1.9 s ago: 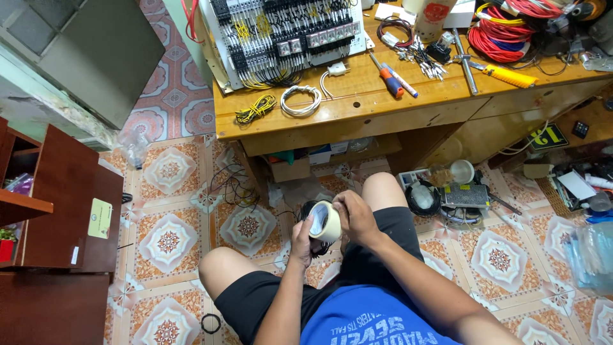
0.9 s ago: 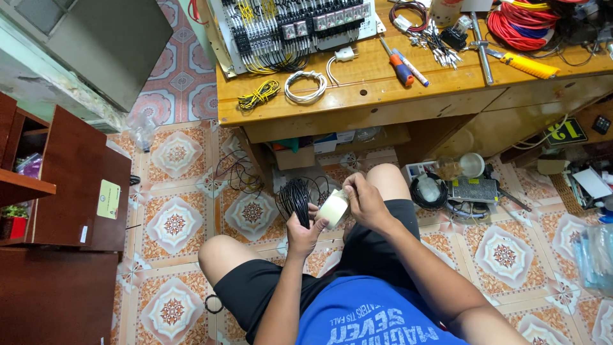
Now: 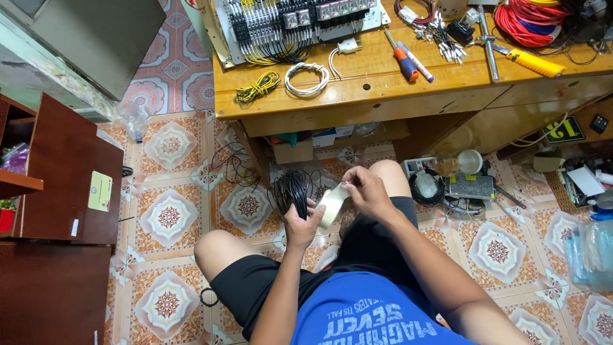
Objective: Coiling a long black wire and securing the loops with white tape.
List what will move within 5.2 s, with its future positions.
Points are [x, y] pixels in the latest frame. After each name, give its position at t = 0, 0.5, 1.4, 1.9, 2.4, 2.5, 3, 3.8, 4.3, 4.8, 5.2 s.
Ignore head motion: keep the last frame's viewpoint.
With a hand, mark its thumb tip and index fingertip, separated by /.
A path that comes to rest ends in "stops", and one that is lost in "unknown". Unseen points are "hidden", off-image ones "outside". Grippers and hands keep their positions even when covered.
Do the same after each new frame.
black wire coil: [294, 193] [309, 187] [353, 184] [349, 168] [353, 172] [353, 172] [352, 171] [353, 174] [352, 175] [323, 166] [321, 177]
white tape roll: [330, 207] [338, 212] [377, 212] [371, 205] [364, 212] [361, 213] [359, 209] [362, 211] [358, 210] [330, 203] [336, 218]
strip of white tape: hidden hidden hidden [401, 167] [389, 189] [385, 195] [379, 196] hidden hidden [396, 193] [362, 197]
left hand: [326, 207]/[315, 206] [336, 204]/[327, 197] [372, 200]/[367, 202] [366, 185]/[363, 184] [373, 198]/[364, 194] [372, 198]/[363, 193] [369, 196]/[365, 192] [372, 193]/[365, 193] [362, 192]/[359, 193] [333, 179]/[331, 180] [332, 194]/[330, 195]
right hand: [344, 187]/[344, 182] [345, 175]/[350, 165] [374, 170]/[382, 163] [414, 150]/[414, 138] [396, 188]/[396, 172] [388, 198]/[387, 177] [376, 202]/[378, 191] [377, 194]/[375, 192] [374, 195]/[372, 193] [389, 203]/[392, 197] [347, 207]/[361, 199]

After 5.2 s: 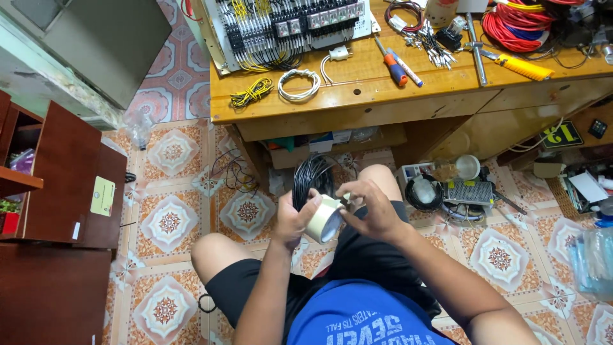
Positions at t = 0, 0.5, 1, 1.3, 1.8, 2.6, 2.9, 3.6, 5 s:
black wire coil: [311, 179] [290, 190] [299, 180] [318, 165] [362, 209] [362, 194] [354, 175] [356, 188] [372, 196]
white tape roll: [325, 218] [358, 124] [363, 81] stops
strip of white tape: [351, 198] [380, 96] [407, 40] [388, 50] [342, 143] [362, 131] [422, 153] [368, 169] [366, 156]
left hand: [322, 196]/[321, 197] [298, 194]/[301, 205] [293, 179]/[290, 192] [313, 167]/[305, 178] [367, 201]/[354, 216] [340, 161]/[353, 182] [331, 145]/[337, 170] [321, 153]/[363, 163] [370, 186]/[363, 186]
right hand: [336, 208]/[349, 200] [370, 102]/[375, 92] [382, 55]/[404, 26] [379, 99]/[416, 33] [359, 207]/[367, 131] [365, 177]/[387, 113] [438, 153]/[421, 126] [388, 159]/[335, 135] [362, 142]/[343, 106]

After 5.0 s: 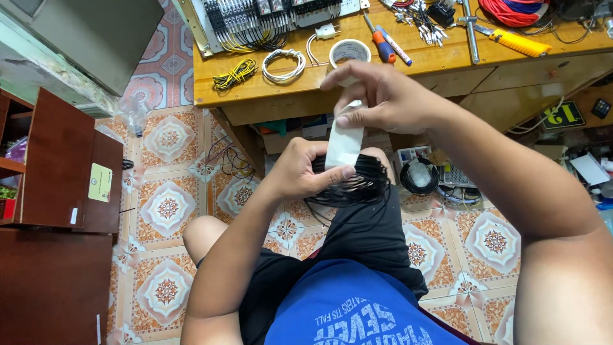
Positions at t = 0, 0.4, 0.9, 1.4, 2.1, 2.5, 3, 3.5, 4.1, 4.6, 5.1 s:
black wire coil: [351, 180] [351, 176] [357, 176] [355, 172] [359, 171] [349, 171] [348, 170] [345, 169] [347, 185] [340, 188] [347, 184]
strip of white tape: [345, 140] [335, 140] [343, 137] [337, 135] [341, 147] [335, 147] [342, 142] [343, 143] [347, 168] [348, 178] [347, 171]
left hand: [349, 170]/[343, 170] [347, 167]/[340, 168] [339, 151]/[334, 170] [341, 159]/[342, 146] [356, 161]/[350, 144] [347, 151]/[341, 139] [336, 142]/[344, 140] [344, 151]/[351, 141] [340, 170]/[343, 173] [341, 182]/[339, 180] [344, 166]/[353, 158]
right hand: [340, 126]/[321, 88] [332, 121]/[319, 76] [341, 118]/[344, 125] [333, 119]/[340, 134] [340, 129]/[330, 122] [350, 156]/[337, 126] [358, 148]/[346, 129] [358, 137]/[345, 141] [354, 164]/[355, 162] [349, 172]/[359, 175] [354, 159]/[359, 166]

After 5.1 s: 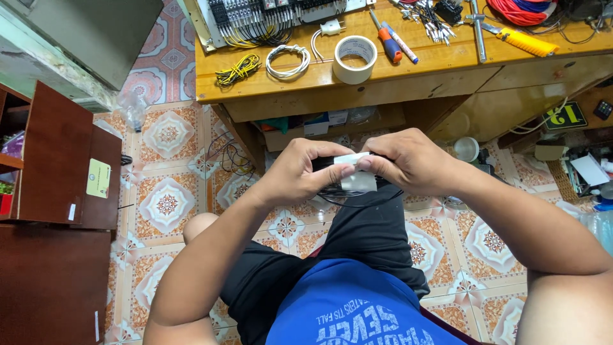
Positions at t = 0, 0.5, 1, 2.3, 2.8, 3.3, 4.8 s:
black wire coil: [354, 184] [354, 175] [356, 170] [355, 167] [356, 164] [358, 164] [366, 166]
strip of white tape: [355, 171] [349, 156] [351, 144] [355, 135] [357, 131] [354, 141] [356, 150]
left hand: [352, 167]/[361, 158] [341, 143]/[351, 148] [340, 125]/[361, 127] [355, 138]/[354, 131] [348, 132]/[342, 133] [357, 140]/[362, 137] [366, 163]/[362, 142]
right hand: [362, 159]/[367, 166] [366, 152]/[349, 128] [363, 144]/[353, 136] [361, 130]/[363, 130] [358, 133]/[363, 121] [356, 143]/[360, 129] [373, 132]/[372, 124]

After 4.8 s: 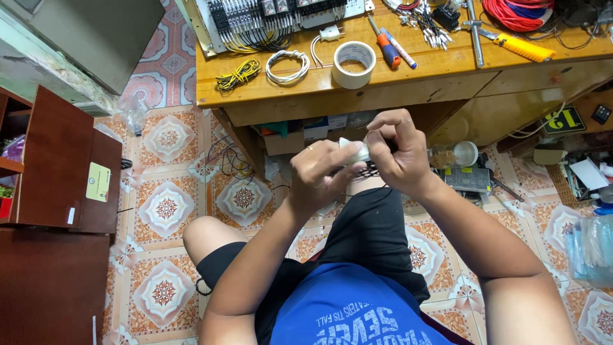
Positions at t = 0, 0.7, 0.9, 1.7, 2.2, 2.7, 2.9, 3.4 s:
black wire coil: [366, 167] [360, 166] [359, 163] [356, 173] [350, 178] [356, 176] [348, 156] [356, 176]
strip of white tape: [355, 151] [361, 156] [359, 148] [354, 150] [347, 161] [351, 162] [357, 174] [353, 193]
left hand: [365, 164]/[361, 143] [356, 151]/[358, 149] [353, 141]/[353, 140] [352, 136]/[351, 140] [346, 145]/[345, 143] [362, 166]/[346, 151] [362, 176]/[352, 165] [354, 179]/[344, 207]
right hand: [372, 133]/[371, 125] [376, 136]/[372, 128] [376, 132]/[368, 126] [366, 138]/[372, 141] [357, 161]/[350, 149] [367, 154]/[356, 150] [369, 161]/[371, 172] [366, 184]/[372, 187]

